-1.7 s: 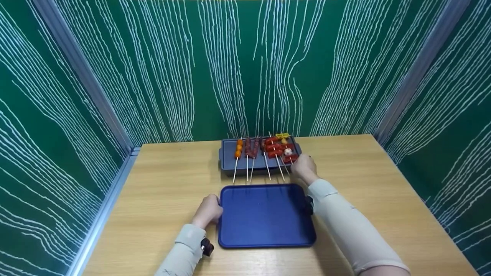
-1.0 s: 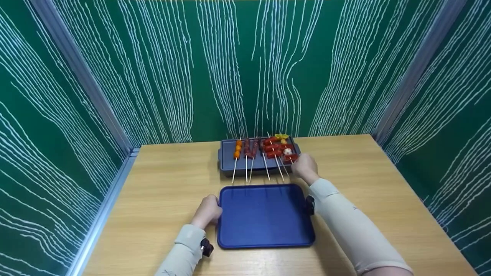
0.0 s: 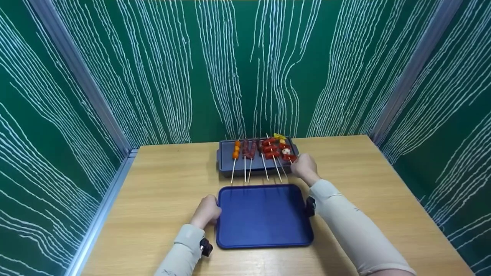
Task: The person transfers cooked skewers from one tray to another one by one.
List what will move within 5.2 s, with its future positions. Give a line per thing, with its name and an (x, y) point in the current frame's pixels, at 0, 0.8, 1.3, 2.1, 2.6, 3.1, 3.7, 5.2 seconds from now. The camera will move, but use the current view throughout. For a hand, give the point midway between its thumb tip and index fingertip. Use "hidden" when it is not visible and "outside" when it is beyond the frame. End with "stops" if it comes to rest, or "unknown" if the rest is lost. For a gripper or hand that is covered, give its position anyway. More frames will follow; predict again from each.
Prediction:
mixed skewer with yellow, red and white pieces: (286, 151) (289, 153) (291, 153) (292, 155) (292, 155) (293, 156) (294, 158) (296, 167)
right hand: (307, 165) (310, 166) (309, 167) (311, 171) (310, 172) (310, 175) (312, 178) (315, 187)

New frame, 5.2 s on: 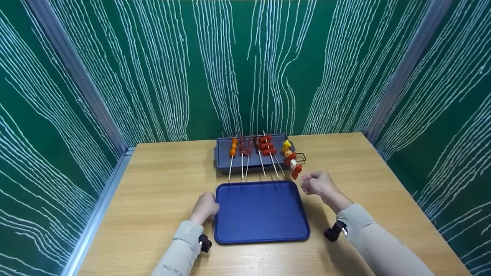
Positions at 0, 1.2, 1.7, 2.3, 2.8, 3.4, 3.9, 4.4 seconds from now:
mixed skewer with yellow, red and white pieces: (292, 163) (294, 172) (295, 176) (297, 180) (300, 184) (301, 189) (299, 195) (295, 201)
right hand: (311, 182) (314, 192) (316, 197) (317, 201) (321, 206) (321, 212) (319, 219) (314, 225)

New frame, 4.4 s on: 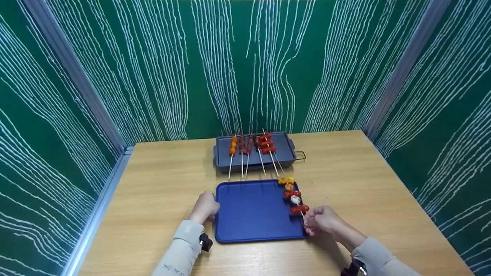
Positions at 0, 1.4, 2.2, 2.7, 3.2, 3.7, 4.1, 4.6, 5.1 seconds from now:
right hand: (315, 223) (311, 225) (310, 223) (312, 201) (306, 184) (302, 170) (299, 161) (293, 157) (290, 157)

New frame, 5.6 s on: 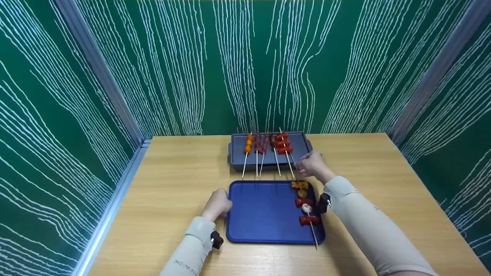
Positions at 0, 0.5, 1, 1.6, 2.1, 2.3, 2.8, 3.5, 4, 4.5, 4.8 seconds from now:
thin skewer with small brown and white pieces: hidden hidden hidden hidden hidden (294, 148) (298, 144) stops
red sausage skewer: (285, 150) (285, 150) (285, 150) (285, 150) (290, 150) (290, 149) (290, 150) (295, 152) stops
right hand: (306, 162) (305, 163) (304, 161) (304, 161) (307, 161) (307, 160) (310, 159) (314, 157) (315, 156) (314, 159) (314, 160)

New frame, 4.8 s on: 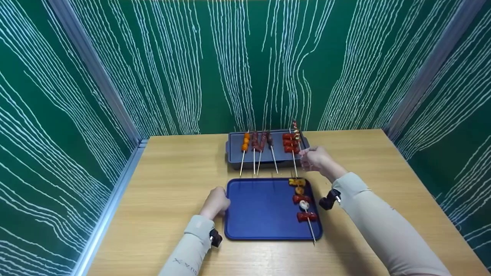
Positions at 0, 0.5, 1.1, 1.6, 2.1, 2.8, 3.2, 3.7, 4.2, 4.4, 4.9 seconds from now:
thin skewer with small brown and white pieces: (298, 140) (296, 143) (294, 148) (293, 151) (292, 153) (292, 157) (293, 159) (293, 163) (291, 168) (290, 171) (289, 178)
right hand: (311, 157) (309, 159) (307, 164) (306, 167) (304, 170) (304, 174) (304, 177) (303, 181) (304, 188) (303, 191) (301, 199)

